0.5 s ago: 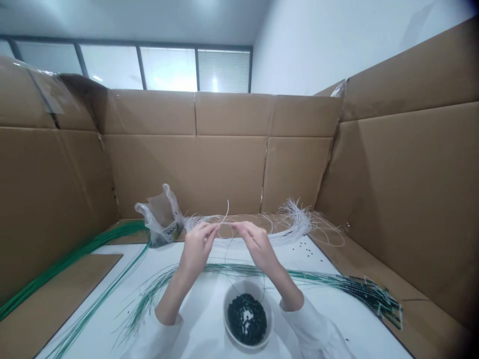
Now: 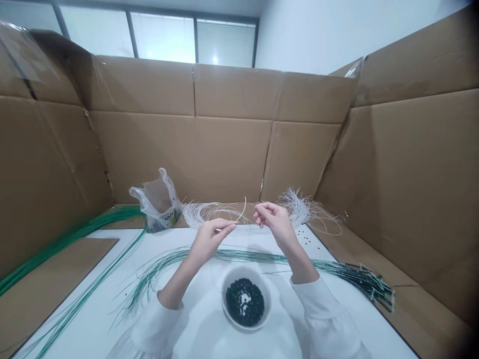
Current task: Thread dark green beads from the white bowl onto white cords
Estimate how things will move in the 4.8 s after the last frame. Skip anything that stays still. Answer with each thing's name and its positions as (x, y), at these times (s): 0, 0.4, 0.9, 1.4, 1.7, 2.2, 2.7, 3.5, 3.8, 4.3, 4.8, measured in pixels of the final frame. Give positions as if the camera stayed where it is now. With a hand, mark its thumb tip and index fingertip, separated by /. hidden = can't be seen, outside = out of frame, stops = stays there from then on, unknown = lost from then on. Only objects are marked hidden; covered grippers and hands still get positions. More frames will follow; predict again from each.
thin green cord: (248, 221) (240, 241) (239, 257) (207, 284) (203, 289) (200, 292) (196, 292) hidden hidden hidden hidden
short white cord: (242, 212) (248, 216) (246, 220) (242, 222) (240, 223) (236, 225) (234, 226) (235, 239) (237, 240) (234, 230) (233, 234)
left hand: (236, 226)/(240, 226) (242, 232)/(247, 231) (242, 233)/(246, 238) (235, 223)/(238, 215) (236, 223)/(237, 218) (234, 227)/(235, 232) (232, 229)/(232, 236) (229, 240)/(232, 245) (230, 242)/(233, 247) (228, 233)/(229, 237) (233, 239)/(234, 244)
right hand: (255, 206)/(255, 212) (254, 211)/(251, 213) (250, 213)/(247, 216) (234, 222)/(231, 223) (235, 221)/(234, 221) (239, 223)/(240, 225) (241, 222)/(241, 225) (244, 237)/(244, 240) (244, 237)/(245, 240) (242, 228)/(240, 228) (236, 234)/(234, 240)

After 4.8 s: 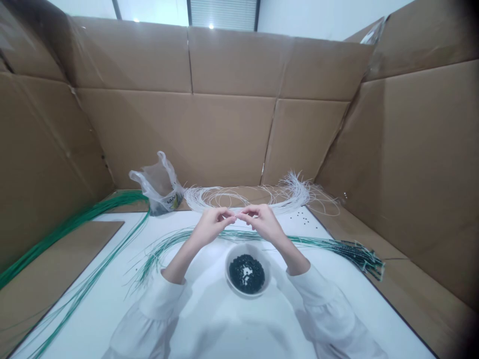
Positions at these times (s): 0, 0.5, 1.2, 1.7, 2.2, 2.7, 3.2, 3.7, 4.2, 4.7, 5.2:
short white cord: (236, 215) (230, 240) (234, 245) (244, 226) (246, 215) (247, 215) (242, 218) stops
dark green bead: hidden hidden hidden (251, 225) (251, 213) (252, 214) (246, 218) stops
left hand: (236, 219)/(237, 224) (230, 243)/(230, 247) (232, 247)/(233, 251) (241, 228)/(245, 228) (243, 216)/(244, 219) (243, 217)/(245, 218) (241, 219)/(243, 220) stops
right hand: (239, 215)/(237, 221) (241, 272)/(239, 266) (248, 267)/(246, 267) (253, 228)/(253, 226) (257, 213)/(253, 209) (256, 216)/(253, 211) (249, 217)/(246, 215) stops

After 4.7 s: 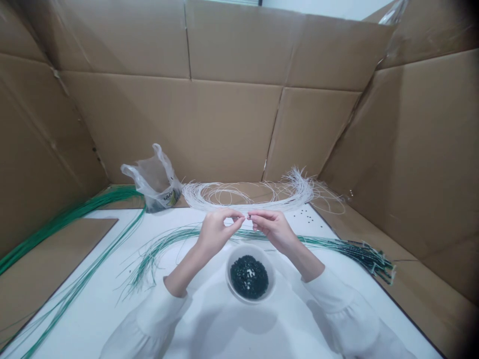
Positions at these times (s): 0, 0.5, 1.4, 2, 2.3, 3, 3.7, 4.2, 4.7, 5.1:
short white cord: (245, 217) (245, 218) (241, 211) (246, 215) (246, 217) (246, 221) (239, 234) (230, 239) (234, 242) (239, 244)
left hand: (243, 219)/(245, 221) (243, 220)/(246, 223) (239, 215)/(239, 216) (243, 219)/(244, 224) (242, 220)/(244, 225) (244, 223)/(247, 228) (238, 236)/(241, 240) (229, 241)/(230, 244) (234, 245)/(235, 247) (236, 246)/(237, 247)
right hand: (252, 219)/(250, 214) (252, 219)/(249, 215) (252, 218)/(249, 219) (254, 214)/(252, 220) (253, 215)/(252, 220) (249, 221)/(248, 224) (242, 236)/(244, 238) (248, 281)/(243, 274) (255, 274)/(249, 277) (255, 256)/(254, 250)

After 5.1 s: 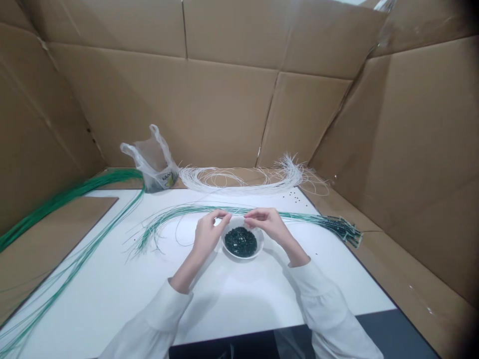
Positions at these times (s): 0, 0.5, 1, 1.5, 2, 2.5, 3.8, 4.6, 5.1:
left hand: (230, 215)/(230, 218) (233, 219)/(234, 222) (237, 221)/(239, 224) stops

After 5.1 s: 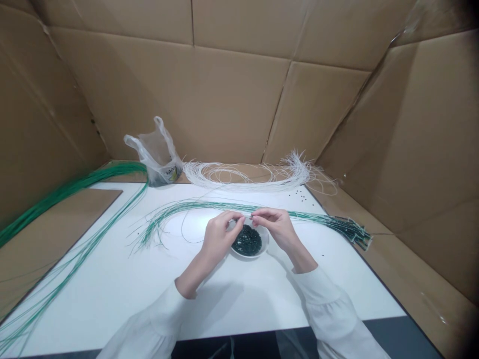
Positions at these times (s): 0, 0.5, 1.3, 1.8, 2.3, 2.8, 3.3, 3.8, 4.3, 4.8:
short white cord: (246, 216) (246, 216) (247, 222) (247, 221) (240, 215) (230, 210) (238, 217) (243, 216) (248, 218) (249, 219)
left hand: (243, 219)/(246, 223) (242, 220)/(246, 223) (246, 224)/(250, 220) (245, 223)/(245, 224) (239, 217)/(238, 219) (229, 211)/(229, 215) (236, 219)/(238, 222) (241, 218)/(242, 222) (246, 221)/(246, 224) (247, 221)/(247, 225)
right hand: (254, 220)/(252, 216) (254, 219)/(253, 216) (251, 223)/(249, 223) (249, 222)/(249, 224) (247, 223)/(246, 216) (252, 241)/(247, 245) (255, 224)/(250, 222) (255, 219)/(254, 214) (256, 221)/(256, 215) (256, 222)/(258, 217)

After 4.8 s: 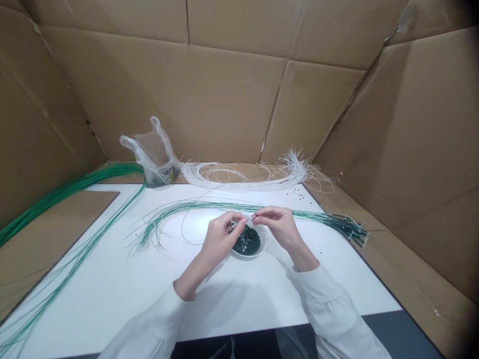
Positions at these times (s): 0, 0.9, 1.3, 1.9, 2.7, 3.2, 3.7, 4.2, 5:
short white cord: (248, 218) (246, 220) (247, 220) (245, 221) (243, 223) (234, 218) (236, 217) (235, 217) (246, 218)
left hand: (245, 221)/(245, 224) (243, 221)/(244, 225) (243, 222)/(244, 225) (242, 225)/(245, 227) (239, 217)/(241, 229) (234, 218)/(234, 223) (234, 219)/(236, 221) (234, 218)/(236, 221) (242, 221)/(244, 223)
right hand: (255, 222)/(256, 216) (252, 225)/(251, 208) (252, 224)/(252, 207) (249, 225)/(247, 210) (250, 223)/(248, 226) (245, 244)/(239, 236) (245, 244)/(241, 248) (242, 243)/(243, 246) (256, 217)/(255, 214)

